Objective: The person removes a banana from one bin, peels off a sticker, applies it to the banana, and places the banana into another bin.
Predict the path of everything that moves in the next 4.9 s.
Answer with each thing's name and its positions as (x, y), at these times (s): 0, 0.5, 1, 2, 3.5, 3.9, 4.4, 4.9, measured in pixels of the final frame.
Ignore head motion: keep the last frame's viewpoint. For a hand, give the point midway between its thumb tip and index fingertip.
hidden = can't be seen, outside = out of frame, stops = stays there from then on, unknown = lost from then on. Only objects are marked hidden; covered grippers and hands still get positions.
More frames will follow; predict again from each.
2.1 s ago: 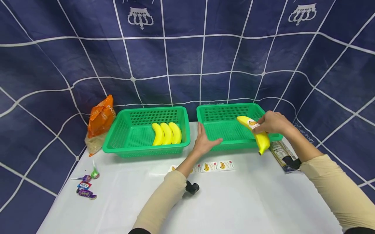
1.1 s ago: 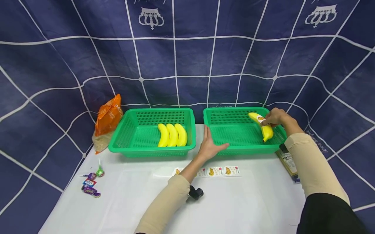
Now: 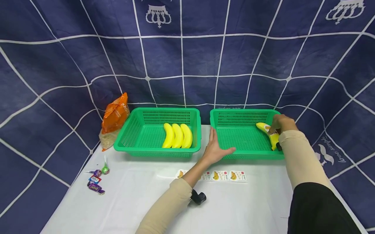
left hand: (223, 138) (223, 138) (223, 138) (216, 136) (123, 137) unknown

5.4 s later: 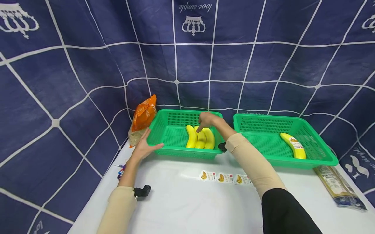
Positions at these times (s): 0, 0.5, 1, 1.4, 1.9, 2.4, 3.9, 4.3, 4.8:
yellow banana: (192, 136) (192, 136) (192, 136) (191, 137) (190, 137) (190, 138) (195, 131) (200, 124) (213, 125)
right hand: (196, 129) (192, 130) (190, 135) (187, 137) (187, 136) (187, 135) (193, 128) (198, 122) (212, 124)

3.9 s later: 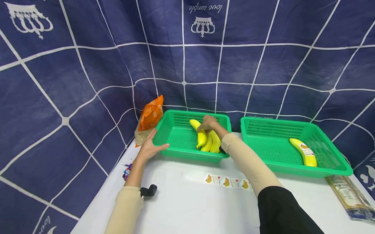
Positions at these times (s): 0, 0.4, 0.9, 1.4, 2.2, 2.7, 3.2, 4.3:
yellow banana: (201, 133) (207, 126) (221, 128) (238, 146) (245, 201) (249, 210) (249, 213) (248, 213)
right hand: (199, 130) (204, 124) (219, 126) (235, 147) (242, 197) (246, 209) (246, 212) (245, 213)

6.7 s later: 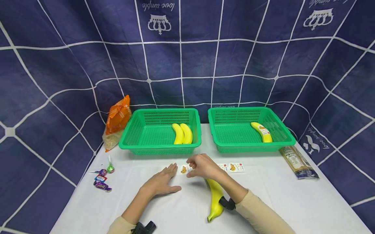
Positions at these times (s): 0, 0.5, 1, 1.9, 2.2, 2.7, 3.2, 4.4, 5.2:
white sticker with banana picture: (186, 169) (186, 169) (186, 169) (186, 169) (185, 170) (185, 170) (187, 169) (207, 171) (218, 175)
right hand: (185, 172) (179, 170) (181, 171) (182, 170) (181, 168) (182, 167) (184, 168) (204, 168) (217, 171)

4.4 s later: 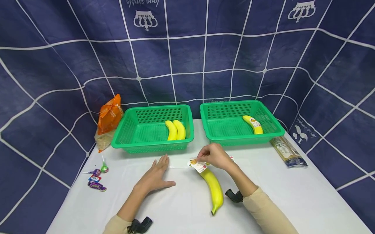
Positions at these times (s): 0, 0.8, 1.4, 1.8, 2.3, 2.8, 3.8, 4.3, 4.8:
white sticker with banana picture: (198, 165) (209, 169) (212, 175) (212, 178) stops
left hand: (169, 172) (204, 184) (207, 181) (207, 181) unknown
right hand: (196, 162) (209, 165) (212, 172) (213, 175) (214, 176) stops

